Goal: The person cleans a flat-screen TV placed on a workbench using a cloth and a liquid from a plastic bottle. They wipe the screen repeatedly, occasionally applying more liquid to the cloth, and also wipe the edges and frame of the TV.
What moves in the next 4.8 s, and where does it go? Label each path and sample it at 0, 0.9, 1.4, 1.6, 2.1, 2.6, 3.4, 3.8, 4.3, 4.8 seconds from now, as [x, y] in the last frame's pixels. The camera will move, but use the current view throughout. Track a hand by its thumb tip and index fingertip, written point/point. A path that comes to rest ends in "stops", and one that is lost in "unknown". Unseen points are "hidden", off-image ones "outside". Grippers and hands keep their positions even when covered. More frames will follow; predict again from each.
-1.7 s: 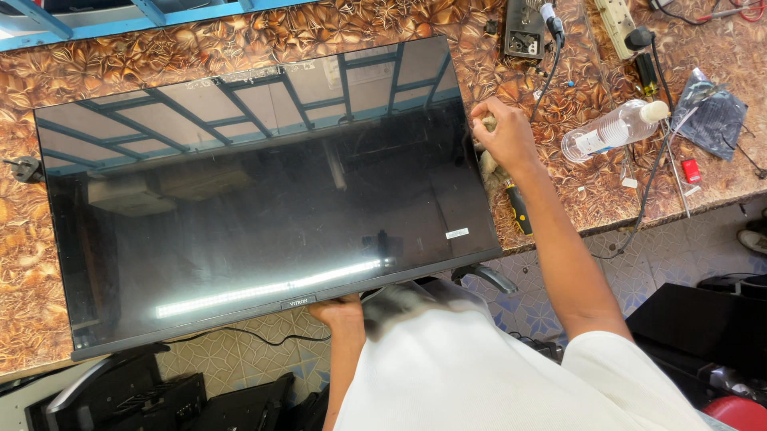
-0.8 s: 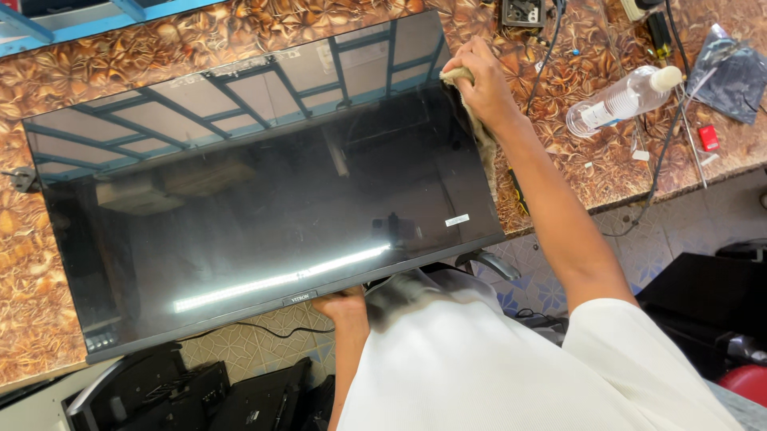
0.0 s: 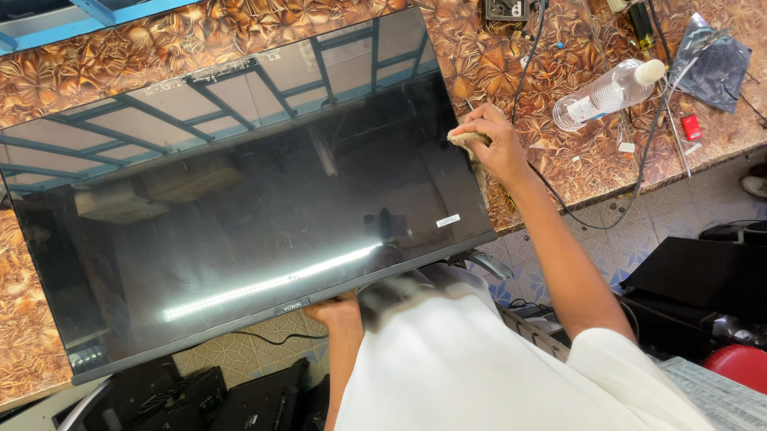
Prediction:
beige cloth: [471, 147] [479, 154] [471, 145] [473, 149] [473, 140] [482, 156] [492, 172] [486, 154] [490, 165] [489, 170]
right hand: [456, 144]/[452, 139] [475, 151]/[468, 144] [462, 138]/[463, 130] [466, 144]/[466, 139] [463, 132]/[464, 127] [465, 134]/[464, 129] [472, 152]/[474, 148] [457, 133]/[466, 127] [464, 148]/[471, 146] [470, 156]/[473, 153]

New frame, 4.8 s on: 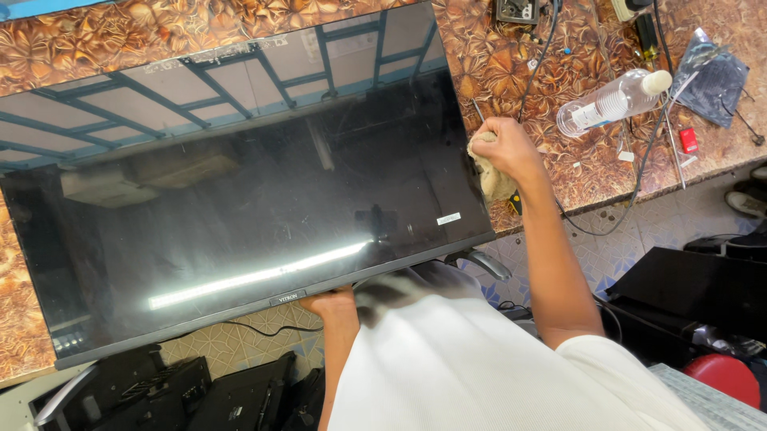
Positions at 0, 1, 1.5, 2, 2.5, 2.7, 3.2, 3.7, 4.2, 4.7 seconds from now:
beige cloth: [491, 170] [477, 152] [464, 92] [460, 87] [468, 122] [471, 130] [473, 139] [485, 174] [478, 138] [487, 172]
right hand: [474, 155]/[477, 152] [464, 148]/[469, 140] [439, 59]/[452, 61] [447, 77]/[464, 79] [459, 119]/[475, 120] [461, 127]/[475, 129] [464, 138]/[477, 139] [473, 170]/[483, 170] [459, 119]/[478, 124] [470, 158]/[483, 160]

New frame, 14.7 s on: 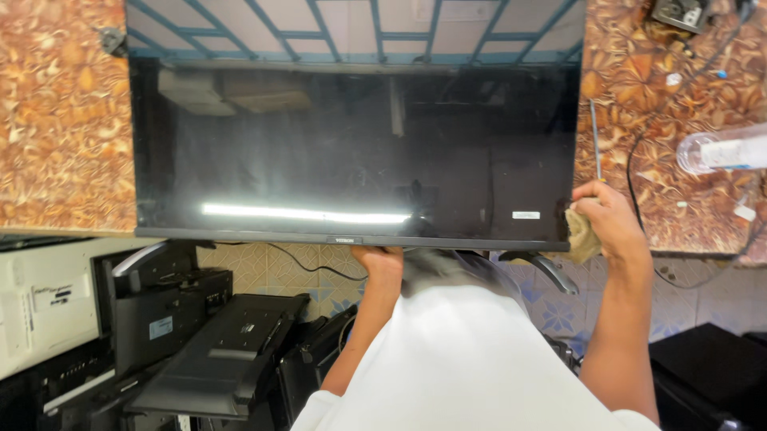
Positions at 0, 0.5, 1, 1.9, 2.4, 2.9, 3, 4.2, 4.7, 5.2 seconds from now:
black flat-screen TV: [354, 114] [364, 123] [368, 129] [359, 121] [337, 115] [342, 113] [342, 113] [339, 114] [334, 111] [333, 109]
left hand: [355, 232]/[362, 217] [353, 234]/[361, 216] [352, 233]/[361, 217] [356, 232]/[364, 218] [347, 229]/[364, 214] [339, 231]/[356, 216] [339, 232]/[356, 217] [336, 233]/[353, 217] [338, 227]/[356, 213] [340, 226]/[356, 212]
right hand: [578, 213]/[573, 208] [579, 210]/[577, 207] [579, 207]/[577, 205] [579, 211]/[576, 206] [591, 213]/[580, 192] [575, 202]/[571, 197] [574, 201]/[571, 196] [574, 204]/[571, 199] stops

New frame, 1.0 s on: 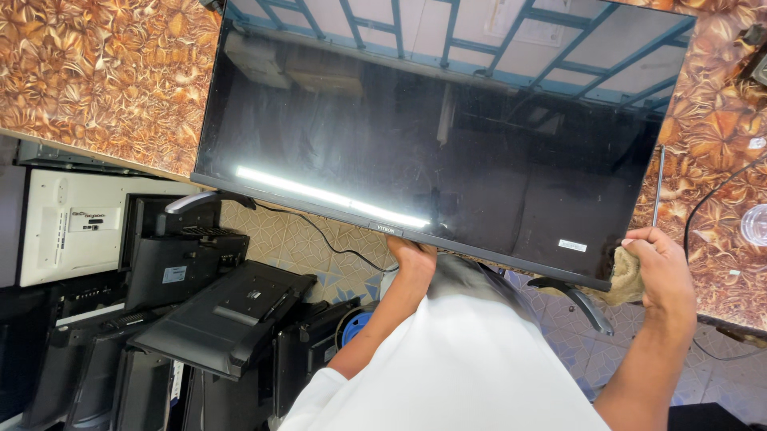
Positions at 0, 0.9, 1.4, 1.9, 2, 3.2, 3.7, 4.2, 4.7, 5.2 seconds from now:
black flat-screen TV: [431, 126] [423, 117] [403, 106] [408, 106] [407, 106] [404, 105] [401, 102] stops
left hand: [391, 223]/[402, 210] [395, 224]/[405, 212] [386, 219]/[405, 208] [378, 219]/[396, 209] [378, 220]/[396, 209] [375, 220]/[392, 209] [378, 215]/[396, 206] stops
right hand: [629, 250]/[627, 247] [628, 253]/[626, 248] [643, 258]/[636, 234] [629, 242]/[626, 236] [629, 241]/[625, 236] [628, 244]/[626, 239] [626, 243]/[630, 245] [618, 244]/[626, 243] [619, 244]/[628, 241] [628, 245]/[632, 245]

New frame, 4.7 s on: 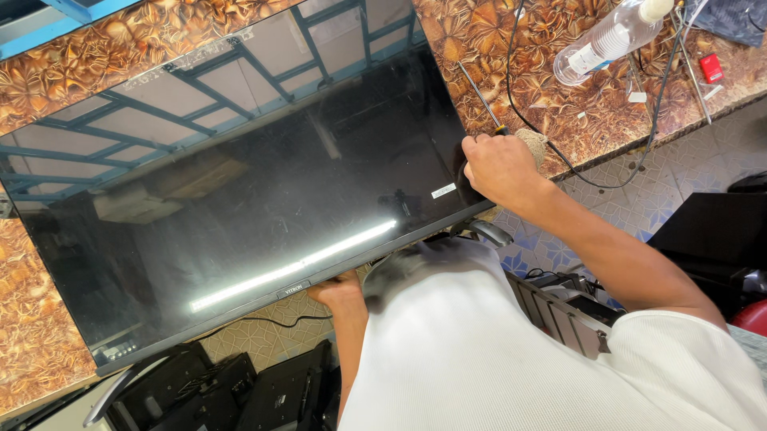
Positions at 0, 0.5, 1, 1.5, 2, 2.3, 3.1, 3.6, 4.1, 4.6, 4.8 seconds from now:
right hand: [474, 168]/[479, 162] [479, 165]/[481, 164] [481, 163]/[490, 166] [481, 162]/[488, 165] [491, 152]/[498, 161] [475, 164]/[477, 163] [476, 161]/[487, 164] [497, 140]/[504, 141] [493, 157]/[486, 157] [479, 156]/[491, 162] [480, 152]/[489, 154]

